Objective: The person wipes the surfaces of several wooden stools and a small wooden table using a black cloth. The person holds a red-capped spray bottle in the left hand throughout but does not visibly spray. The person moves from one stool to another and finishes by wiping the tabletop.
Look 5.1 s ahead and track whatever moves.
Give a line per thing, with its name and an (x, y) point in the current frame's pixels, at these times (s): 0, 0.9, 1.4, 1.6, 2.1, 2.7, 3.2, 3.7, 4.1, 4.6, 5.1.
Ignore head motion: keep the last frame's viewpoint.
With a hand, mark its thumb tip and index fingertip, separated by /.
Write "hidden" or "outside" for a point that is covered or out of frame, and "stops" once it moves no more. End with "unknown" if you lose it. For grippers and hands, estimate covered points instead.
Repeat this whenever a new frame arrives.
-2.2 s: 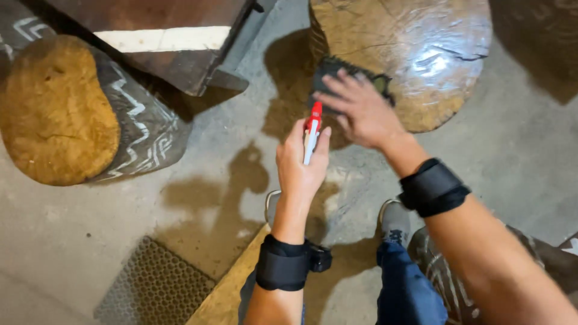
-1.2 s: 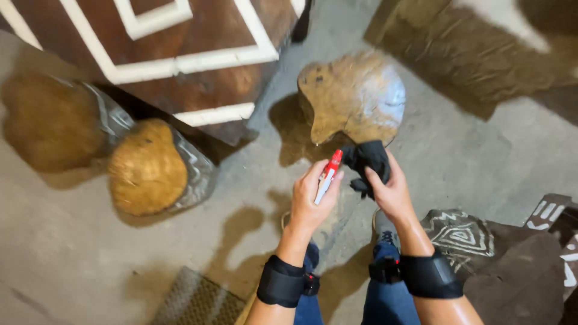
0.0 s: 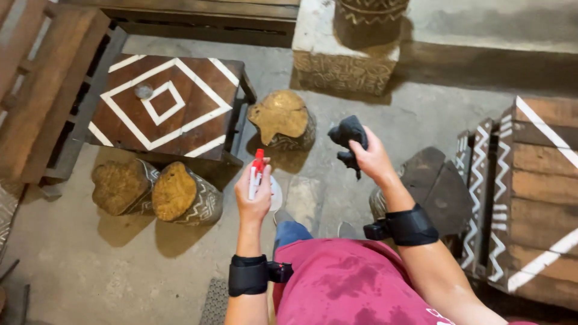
white spray bottle with red nozzle: (258, 179) (251, 273) (313, 286) (358, 273) (466, 271) outside (468, 298) (465, 241) (423, 204) (415, 198) (416, 198)
black cloth: (349, 139) (315, 238) (341, 265) (384, 254) (471, 236) (499, 264) (561, 267) (532, 228) (461, 198) (452, 193) (447, 193)
left hand: (270, 168)/(268, 161) (262, 266)/(260, 257) (326, 289)/(325, 277) (374, 274)/(373, 263) (478, 268)/(478, 257) outside/(512, 317) (487, 299)/(486, 285) (476, 241)/(474, 228) (431, 202)/(426, 200) (422, 196)/(417, 194) (424, 197)/(416, 199)
right hand: (351, 141)/(349, 127) (318, 242)/(315, 226) (339, 265)/(332, 254) (384, 256)/(380, 239) (472, 230)/(456, 240) (531, 271)/(504, 250) outside/(567, 246) (544, 232)/(533, 213) (471, 200)/(465, 193) (456, 196)/(455, 189) (449, 195)/(446, 189)

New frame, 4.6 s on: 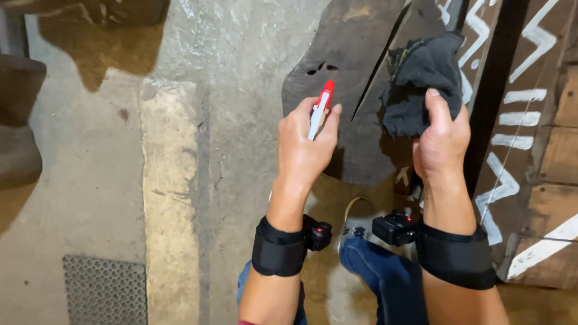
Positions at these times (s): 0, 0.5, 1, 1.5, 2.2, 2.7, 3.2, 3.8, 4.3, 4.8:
white spray bottle with red nozzle: (320, 112) (323, 112) (314, 111) (306, 106) (328, 111) (318, 71) (301, 54) (288, 122) (306, 164) (285, 189)
black cloth: (422, 84) (407, 86) (347, 29) outside outside (372, 0) (357, 15) (334, 36) (371, 75) (319, 131)
left hand: (337, 104)/(326, 100) (343, 105)/(324, 112) (332, 104)/(317, 104) (319, 93)/(308, 90) (344, 101)/(329, 96) (334, 72)/(318, 71) (320, 59)/(306, 51) (306, 117)/(296, 112) (321, 165)/(307, 160) (303, 177)/(293, 173)
right hand: (433, 93)/(432, 69) (412, 92)/(407, 74) (325, 90)/(319, 45) (354, 13)/outside (366, 2)/outside (364, 5)/outside unknown

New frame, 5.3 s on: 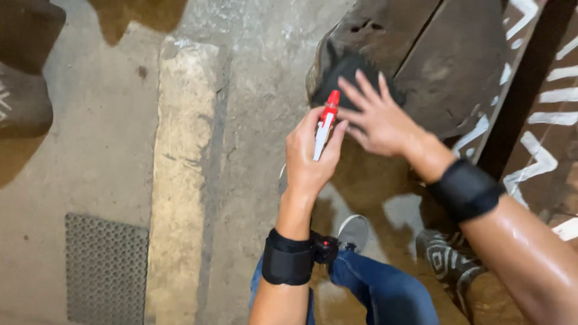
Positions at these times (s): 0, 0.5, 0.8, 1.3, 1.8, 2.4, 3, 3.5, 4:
white spray bottle with red nozzle: (325, 126) (328, 123) (352, 135) (438, 128) (478, 46) (461, 51) (455, 50) (442, 67) (423, 109)
black cloth: (348, 79) (337, 73) (395, 95) (499, 60) (551, 11) (496, 9) outside (464, 26) (478, 45)
left hand: (344, 120)/(331, 108) (344, 121)/(335, 110) (367, 132)/(357, 120) (461, 131)/(448, 118) (497, 56)/(476, 46) (495, 49)/(465, 49) (490, 46)/(465, 45) (476, 65)/(454, 62) (451, 107)/(431, 107)
right hand: (349, 126)/(333, 103) (337, 128)/(320, 103) (378, 138)/(370, 110) (475, 100)/(489, 71) (533, 29)/(551, 2) (468, 18)/outside outside (432, 72)/(429, 47) (443, 82)/(445, 51)

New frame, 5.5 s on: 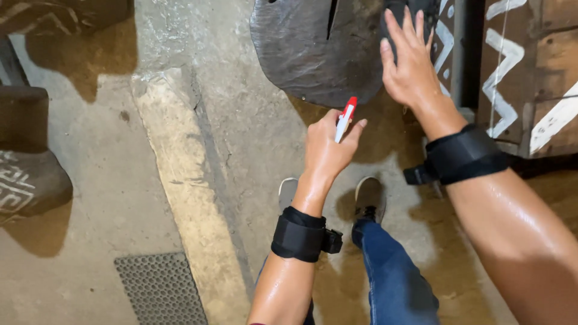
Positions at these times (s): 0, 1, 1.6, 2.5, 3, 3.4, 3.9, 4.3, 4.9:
white spray bottle with red nozzle: (345, 121) (310, 125) (303, 123) (273, 132) (231, 244) hidden hidden hidden hidden
black cloth: (406, 23) (318, 70) (410, 43) (316, 72) (419, 123) hidden hidden hidden hidden
left hand: (362, 120)/(344, 121) (329, 120)/(319, 115) (322, 120)/(311, 117) (293, 127)/(283, 122) (267, 238)/(252, 221) unknown
right hand: (383, 47)/(387, 14) (314, 108)/(299, 76) (379, 42)/(389, 18) (311, 119)/(295, 91) (444, 132)/(436, 101) unknown

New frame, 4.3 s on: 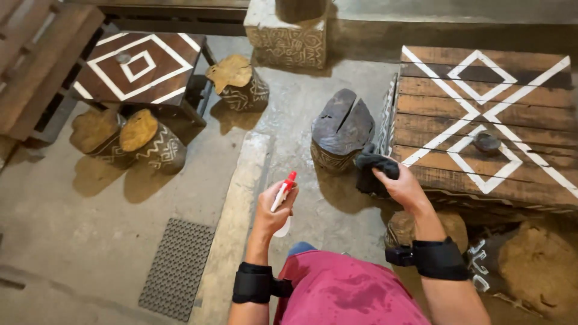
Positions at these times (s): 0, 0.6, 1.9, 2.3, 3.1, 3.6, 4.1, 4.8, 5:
white spray bottle with red nozzle: (283, 194) (290, 267) outside outside outside (559, 308) (452, 252) (435, 247) (437, 249)
black cloth: (374, 172) (319, 254) (552, 284) outside outside outside (481, 229) (459, 227) (456, 223)
left hand: (297, 191)/(296, 187) (306, 274)/(303, 257) outside/(493, 324) outside outside/(549, 322) (568, 298)/(556, 291) (458, 248)/(452, 249) (442, 242)/(436, 249) (445, 245)/(436, 247)
right hand: (373, 171)/(369, 163) (316, 254)/(309, 239) outside/(547, 262) outside outside outside/(575, 234) (489, 232)/(482, 224) (463, 231)/(457, 225) (457, 227)/(454, 218)

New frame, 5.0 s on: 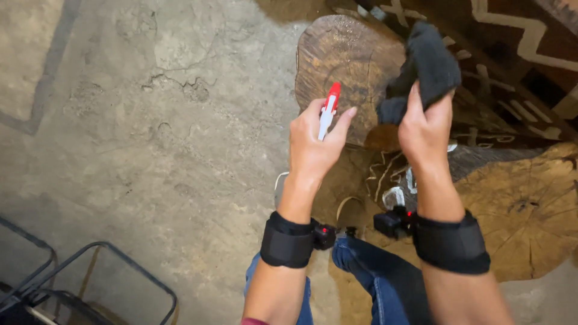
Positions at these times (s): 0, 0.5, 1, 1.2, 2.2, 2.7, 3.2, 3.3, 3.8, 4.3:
white spray bottle with red nozzle: (329, 113) (313, 103) (298, 109) (297, 109) (300, 137) (317, 155) (386, 171) (400, 164) (416, 160) (375, 188)
black cloth: (422, 72) (346, 51) (328, 36) (323, 56) (322, 74) (380, 58) (523, 82) (533, 87) (511, 111) (431, 102)
left hand: (352, 110)/(332, 109) (331, 98)/(319, 94) (314, 100)/(303, 98) (312, 101)/(302, 99) (317, 130)/(306, 126) (335, 149)/(322, 146) (409, 168)/(391, 158) (424, 165)/(405, 157) (439, 161)/(416, 157) (400, 180)/(387, 171)
right hand: (417, 82)/(425, 57) (318, 97)/(315, 57) (311, 75)/(294, 40) (308, 107)/(286, 72) (309, 125)/(289, 95) (372, 92)/(358, 59) outside/(549, 51) outside/(554, 68) (541, 116)/(517, 96) (399, 123)/(403, 92)

